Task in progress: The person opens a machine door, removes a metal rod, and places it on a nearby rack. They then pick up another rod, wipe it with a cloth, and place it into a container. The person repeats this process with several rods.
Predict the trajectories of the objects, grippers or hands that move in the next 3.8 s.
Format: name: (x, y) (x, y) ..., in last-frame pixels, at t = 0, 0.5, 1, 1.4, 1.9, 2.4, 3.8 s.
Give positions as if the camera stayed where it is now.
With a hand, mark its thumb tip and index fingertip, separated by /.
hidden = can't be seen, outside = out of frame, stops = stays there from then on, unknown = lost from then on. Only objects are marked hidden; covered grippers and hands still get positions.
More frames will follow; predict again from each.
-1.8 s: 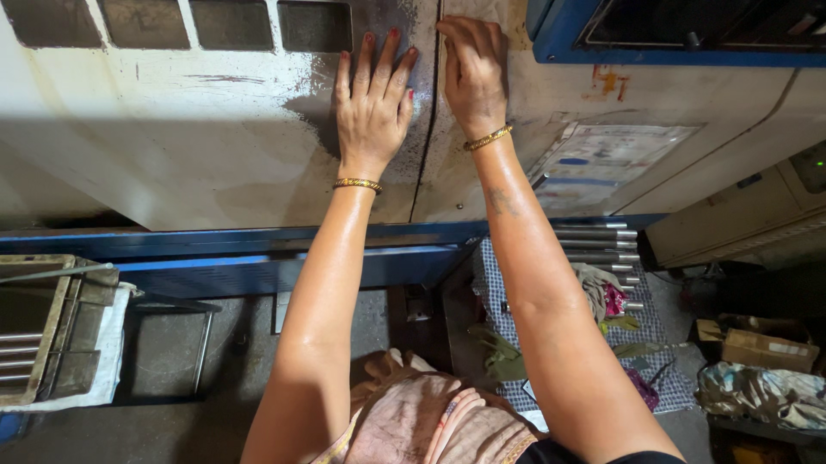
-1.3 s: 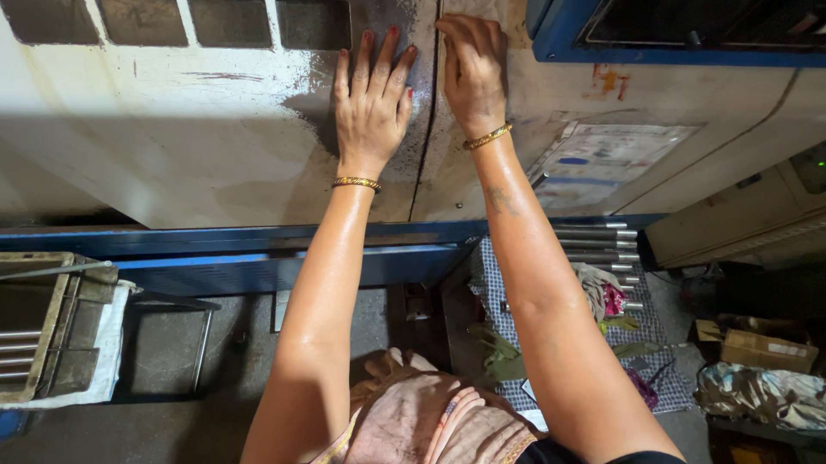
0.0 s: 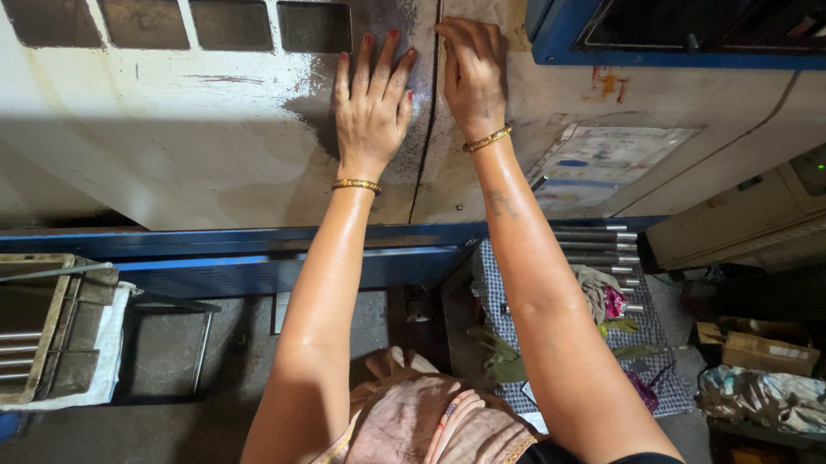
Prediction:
left hand: (407, 89)/(411, 46) (408, 98)/(412, 57) (397, 107)/(398, 65) (389, 109)/(391, 68) (386, 115)/(388, 73) unknown
right hand: (451, 40)/(441, 22) (453, 53)/(441, 35) (439, 61)/(428, 43) (431, 63)/(419, 45) (430, 70)/(417, 52) (429, 83)/(416, 66) (414, 114)/(400, 100)

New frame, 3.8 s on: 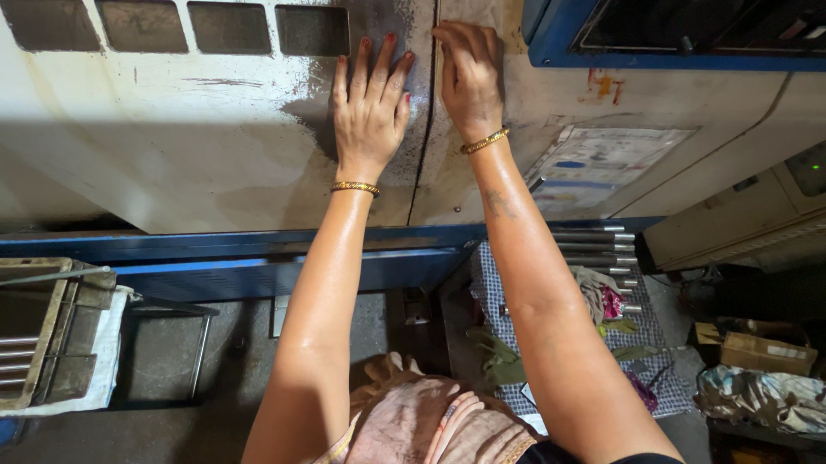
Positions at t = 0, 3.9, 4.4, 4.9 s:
white sliding machine door with windows: (256, 113) (236, 115) (231, 111) (222, 94)
left hand: (404, 93)/(407, 51) (224, 130)/(194, 89) (228, 125)/(202, 82) (232, 122)/(208, 83)

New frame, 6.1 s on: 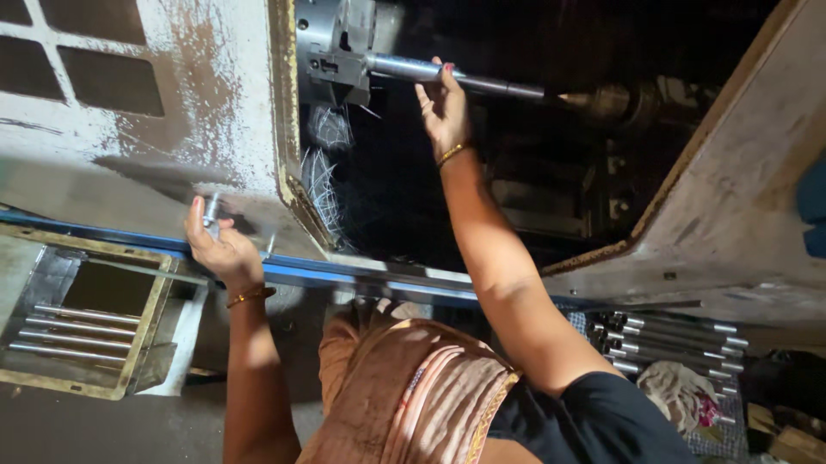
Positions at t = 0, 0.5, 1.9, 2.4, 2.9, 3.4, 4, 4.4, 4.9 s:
shiny machined steel rod: (454, 79) (458, 79) (522, 381) (608, 443) (650, 426) (653, 409) stops
dark steel rod with bright ends: hidden hidden (634, 379) (634, 379) (634, 379) (634, 379) (634, 379) (638, 377) (661, 378)
beige rag with pink patch: (679, 393) (679, 393) (679, 393) (679, 393) (679, 393) (694, 381) (733, 438) (636, 434) (641, 435)
right hand: (450, 37)/(444, 33) (455, 41)/(448, 38) (505, 379)/(506, 364) (590, 425)/(595, 419) (634, 392)/(636, 403) (646, 366)/(704, 363) (730, 418)/(726, 401) (627, 402)/(643, 399) (674, 356)/(659, 347)

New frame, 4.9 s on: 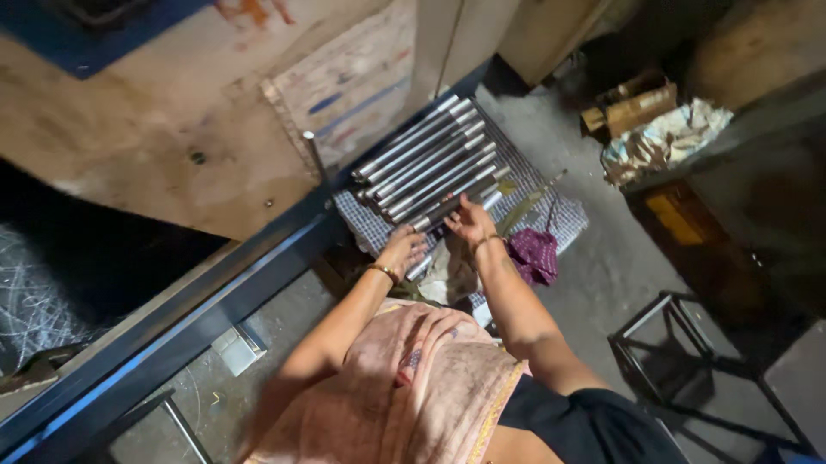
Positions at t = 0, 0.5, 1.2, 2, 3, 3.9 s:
dark steel rod with bright ends: (458, 198) (427, 196) (336, 221) (175, 259) outside outside
left hand: (427, 226)/(424, 217) (345, 223)/(382, 226) (236, 285)/(261, 285) outside outside outside
right hand: (452, 174)/(439, 176) (415, 202)/(417, 184) (322, 241)/(319, 220) (172, 275)/(161, 252) outside outside

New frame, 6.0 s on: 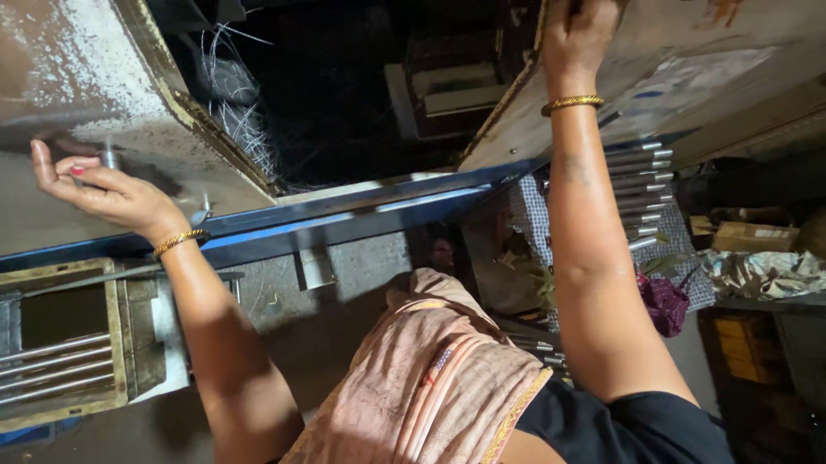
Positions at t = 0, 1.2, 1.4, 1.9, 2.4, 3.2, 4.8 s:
left hand: (58, 160)/(6, 128) (53, 157)/(31, 139) (47, 157)/(27, 139) (40, 157)/(30, 138) (47, 159)/(51, 144) (57, 170)/(63, 158) (31, 156)/(38, 138)

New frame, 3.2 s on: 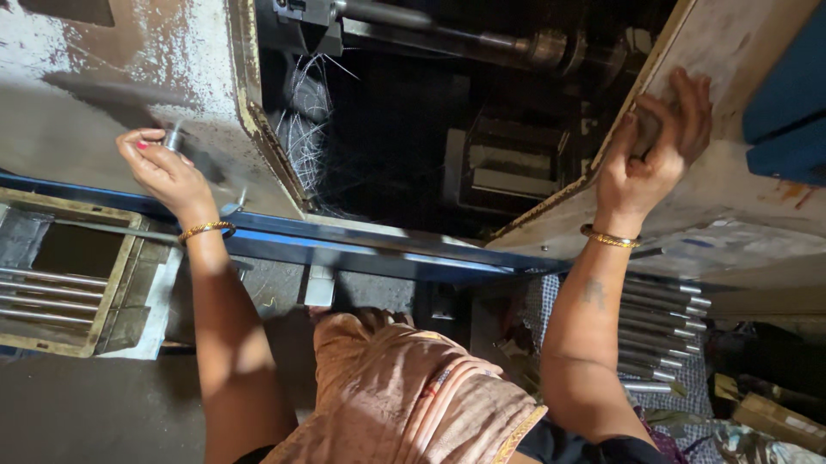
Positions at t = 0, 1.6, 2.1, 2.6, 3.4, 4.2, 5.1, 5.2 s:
white sliding machine door with windows: (106, 90) (106, 90) (106, 90) (106, 90) (222, 89) (368, 118) (388, 135) (382, 171)
left hand: (141, 137)/(150, 129) (126, 121)/(139, 108) unknown
right hand: (630, 119)/(640, 102) (654, 131)/(713, 108) outside (788, 121)/outside (615, 160)/(643, 127) (618, 169)/(643, 136) unknown

